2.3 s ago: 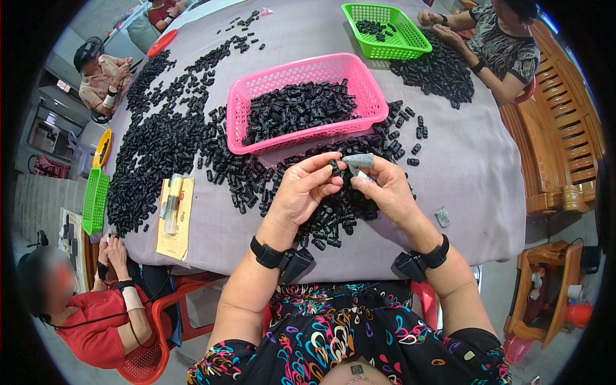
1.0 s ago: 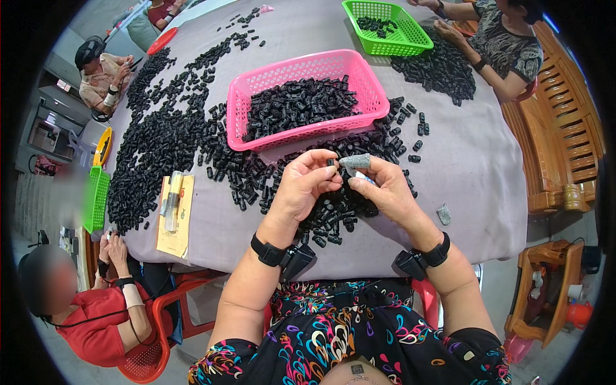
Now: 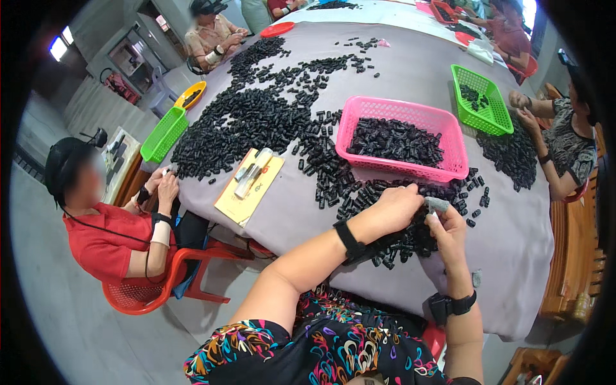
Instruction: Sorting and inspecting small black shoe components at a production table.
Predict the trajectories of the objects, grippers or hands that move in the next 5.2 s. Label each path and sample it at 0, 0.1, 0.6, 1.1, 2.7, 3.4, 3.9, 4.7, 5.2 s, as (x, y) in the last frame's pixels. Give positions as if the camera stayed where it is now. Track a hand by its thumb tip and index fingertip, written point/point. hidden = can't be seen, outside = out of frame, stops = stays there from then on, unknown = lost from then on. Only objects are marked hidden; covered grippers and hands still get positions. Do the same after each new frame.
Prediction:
small black plastic component: hidden hidden hidden (434, 209) (421, 204) (420, 202) (426, 208) (427, 214) (420, 200)
left hand: (409, 216)/(413, 206) (410, 213)/(415, 200) (410, 207)/(410, 200) (429, 213)/(430, 206) (417, 198)/(422, 193) (416, 195)/(421, 191) (423, 208)/(430, 201) (425, 213)/(428, 209) (415, 191)/(419, 191)
right hand: (428, 218)/(428, 202) (429, 218)/(428, 202) (428, 216)/(427, 202) (433, 214)/(438, 195) (429, 215)/(431, 201) (427, 215)/(430, 200) (426, 217)/(431, 199) (431, 218)/(430, 204) (433, 213)/(429, 195)

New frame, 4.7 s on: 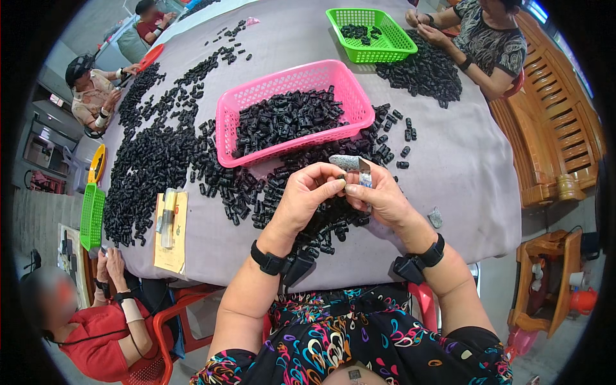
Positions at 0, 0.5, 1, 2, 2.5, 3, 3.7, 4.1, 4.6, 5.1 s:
small trimming knife with blue-white handle: (365, 178) (353, 175) (346, 182) (348, 182) (345, 184) (344, 182) (349, 179) (352, 173) stops
small black plastic component: (344, 182) (330, 170) (327, 169) (332, 176) (332, 178) (333, 179) (332, 174) hidden hidden hidden
left hand: (340, 182)/(344, 176) (319, 164)/(326, 161) (316, 163)/(325, 160) (324, 169)/(328, 163) (325, 169)/(329, 159) (325, 173)/(332, 157) (324, 170)/(329, 155) (279, 143)/(278, 131) (319, 181)/(314, 168) (322, 169)/(320, 162)

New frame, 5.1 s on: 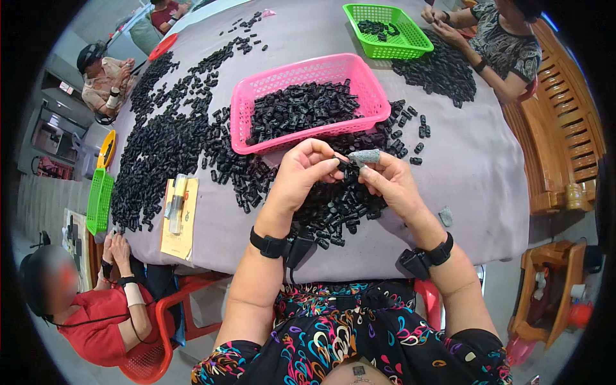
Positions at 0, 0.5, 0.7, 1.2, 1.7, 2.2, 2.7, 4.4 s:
small trimming knife with blue-white handle: (363, 167) (361, 170) (361, 169) (376, 168) (376, 170) (380, 169) (368, 161) (373, 171)
small black plastic component: (342, 166) (335, 159) (337, 158) (354, 169) (357, 170) (357, 172) (344, 164) (355, 172)
left hand: (335, 160)/(334, 153) (328, 152)/(341, 144) (329, 154)/(340, 142) (348, 168)/(350, 159) (349, 167)/(352, 166) (355, 175)/(356, 167) (338, 159)/(347, 158) (351, 162)/(355, 164)

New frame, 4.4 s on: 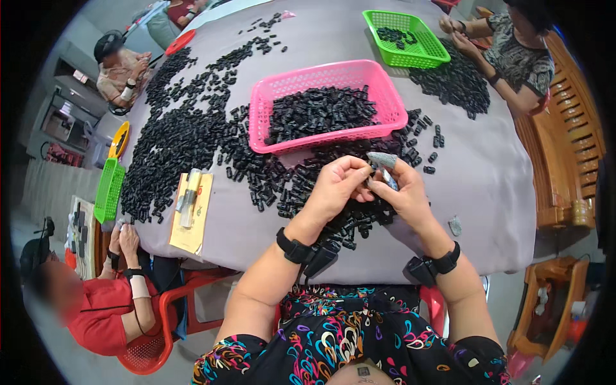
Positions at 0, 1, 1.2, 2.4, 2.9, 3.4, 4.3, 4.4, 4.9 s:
left hand: (366, 167)/(370, 170) (365, 171)/(369, 163) (367, 173)/(370, 167) (352, 186)/(360, 168) (351, 165)/(358, 154) (345, 159)/(354, 151) stops
right hand: (372, 184)/(371, 162) (374, 182)/(371, 162) (373, 183)/(369, 164) (379, 169)/(374, 156) (381, 170)/(375, 156) (373, 178)/(367, 163) (372, 181)/(365, 168) stops

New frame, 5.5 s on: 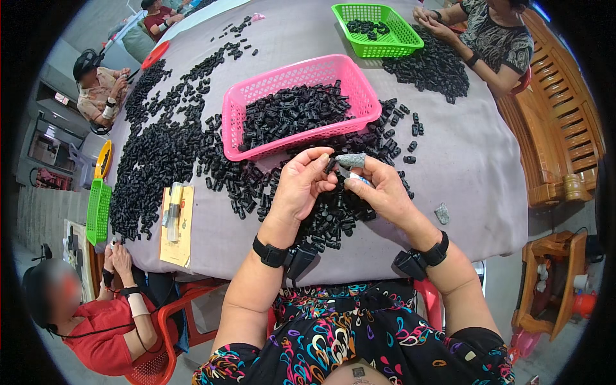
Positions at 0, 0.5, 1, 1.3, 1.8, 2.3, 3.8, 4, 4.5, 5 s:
left hand: (322, 157)/(330, 150) (332, 164)/(338, 153) (326, 161)/(335, 152) (329, 163)/(339, 152) (331, 164)/(342, 149) (330, 164)/(341, 148) (306, 152)/(304, 140) (323, 171)/(321, 160) (319, 183)/(327, 168) (322, 169)/(318, 162)

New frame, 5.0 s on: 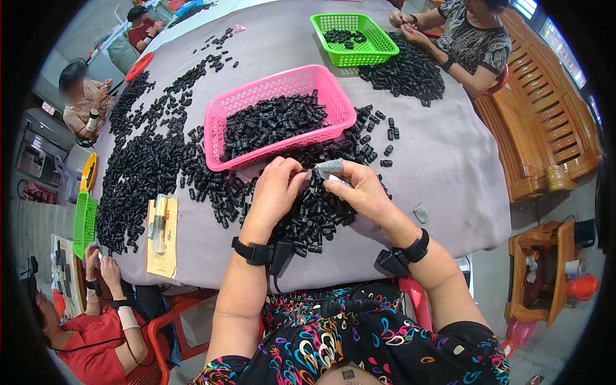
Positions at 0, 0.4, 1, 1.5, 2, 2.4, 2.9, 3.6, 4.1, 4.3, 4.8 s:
small trimming knife with blue-white handle: (333, 179) (335, 178) (334, 179) (334, 179) (335, 178) (339, 175) (340, 177) (345, 170) (345, 170) (345, 171) (328, 243)
small black plastic component: (307, 174) (310, 170) (301, 169) (309, 168) (316, 169) (312, 169) (327, 180) (332, 183) hidden hidden hidden
left hand: (302, 176)/(298, 170) (307, 167)/(315, 158) (300, 164)/(309, 159) (303, 165)/(314, 154) (309, 167)/(319, 163) (306, 164)/(315, 169) (321, 175)/(332, 179) (328, 185)/(332, 186) (285, 153)/(286, 146) (253, 141)/(247, 128) (287, 191)/(282, 175)
right hand: (328, 184)/(320, 173) (329, 184)/(322, 174) (329, 183)/(321, 173) (329, 183)/(321, 172) (329, 182)/(321, 172) (331, 180)/(325, 166) (330, 185)/(325, 161) (335, 175)/(330, 157) (334, 174)/(330, 156) (334, 177)/(329, 158) (322, 257)/(308, 250)

